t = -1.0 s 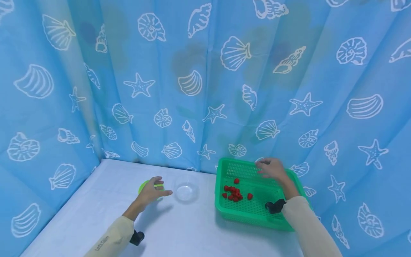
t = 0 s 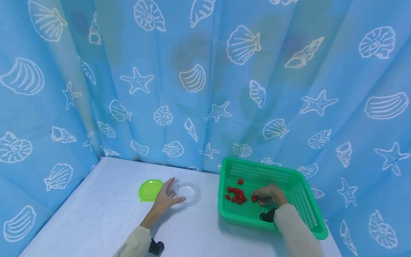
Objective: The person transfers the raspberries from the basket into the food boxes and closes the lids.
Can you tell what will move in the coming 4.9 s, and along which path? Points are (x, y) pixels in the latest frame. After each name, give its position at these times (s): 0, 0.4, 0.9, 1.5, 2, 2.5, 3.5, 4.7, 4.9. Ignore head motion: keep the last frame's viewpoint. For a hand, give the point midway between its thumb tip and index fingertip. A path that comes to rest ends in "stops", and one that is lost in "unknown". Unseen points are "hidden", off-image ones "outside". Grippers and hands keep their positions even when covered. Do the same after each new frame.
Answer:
red raspberry: (254, 198) (254, 199) (254, 190) (231, 167) (197, 172) (183, 185) (181, 193) stops
right hand: (256, 191) (256, 192) (254, 184) (232, 162) (200, 166) (187, 178) (185, 186) (245, 177) (247, 180)

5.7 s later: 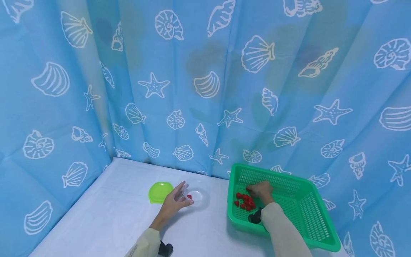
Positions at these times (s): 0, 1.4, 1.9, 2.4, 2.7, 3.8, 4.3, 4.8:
red raspberry: (249, 188) (242, 166) (220, 156) (194, 172) (192, 182) (192, 189) (196, 191) (196, 191)
right hand: (251, 187) (243, 164) (221, 155) (197, 170) (194, 179) (194, 189) (203, 168) (239, 159)

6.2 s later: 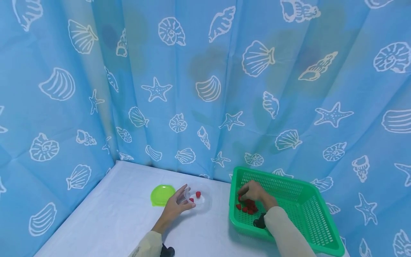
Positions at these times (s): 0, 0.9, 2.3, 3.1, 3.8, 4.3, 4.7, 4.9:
red raspberry: (241, 198) (222, 169) (195, 192) (193, 195) stops
right hand: (241, 193) (224, 168) (197, 188) (197, 181) (240, 158) (248, 185) (250, 192) (249, 195)

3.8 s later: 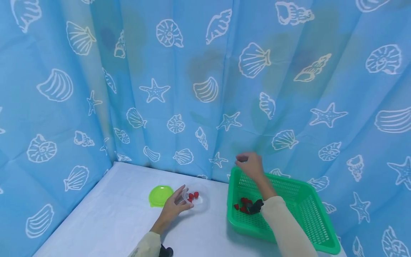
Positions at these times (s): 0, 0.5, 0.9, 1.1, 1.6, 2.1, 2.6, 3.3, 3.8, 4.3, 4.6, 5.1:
red raspberry: (246, 201) (246, 201) (246, 201) (246, 201) (247, 202) (246, 200) (241, 188) (211, 171) (193, 182) (195, 194) (195, 196) hidden
right hand: (238, 158) (246, 185) (247, 192) (247, 195) (247, 195) (246, 196) (243, 184) (214, 170) (196, 179) (195, 190) stops

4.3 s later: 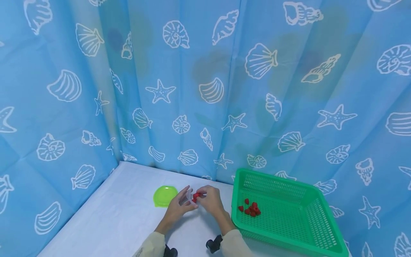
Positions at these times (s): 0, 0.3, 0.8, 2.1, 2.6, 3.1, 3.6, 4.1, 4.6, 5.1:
red raspberry: (254, 205) (254, 205) (254, 205) (254, 205) (254, 205) (254, 204) (255, 200) (256, 198) (254, 186) (246, 174)
right hand: (200, 191) (199, 195) (199, 192) (255, 191) (257, 199) (256, 200) (256, 195) (256, 192) (254, 184) (245, 173)

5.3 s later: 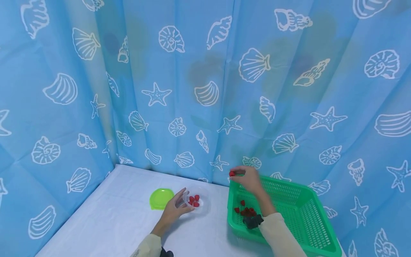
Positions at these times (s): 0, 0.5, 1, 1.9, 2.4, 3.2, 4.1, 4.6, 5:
red raspberry: (232, 173) (207, 174) (195, 188) (196, 198) (196, 198) (201, 201) stops
right hand: (232, 172) (209, 173) (197, 185) (196, 195) (196, 196) (218, 165) (248, 189) (248, 195) (246, 198)

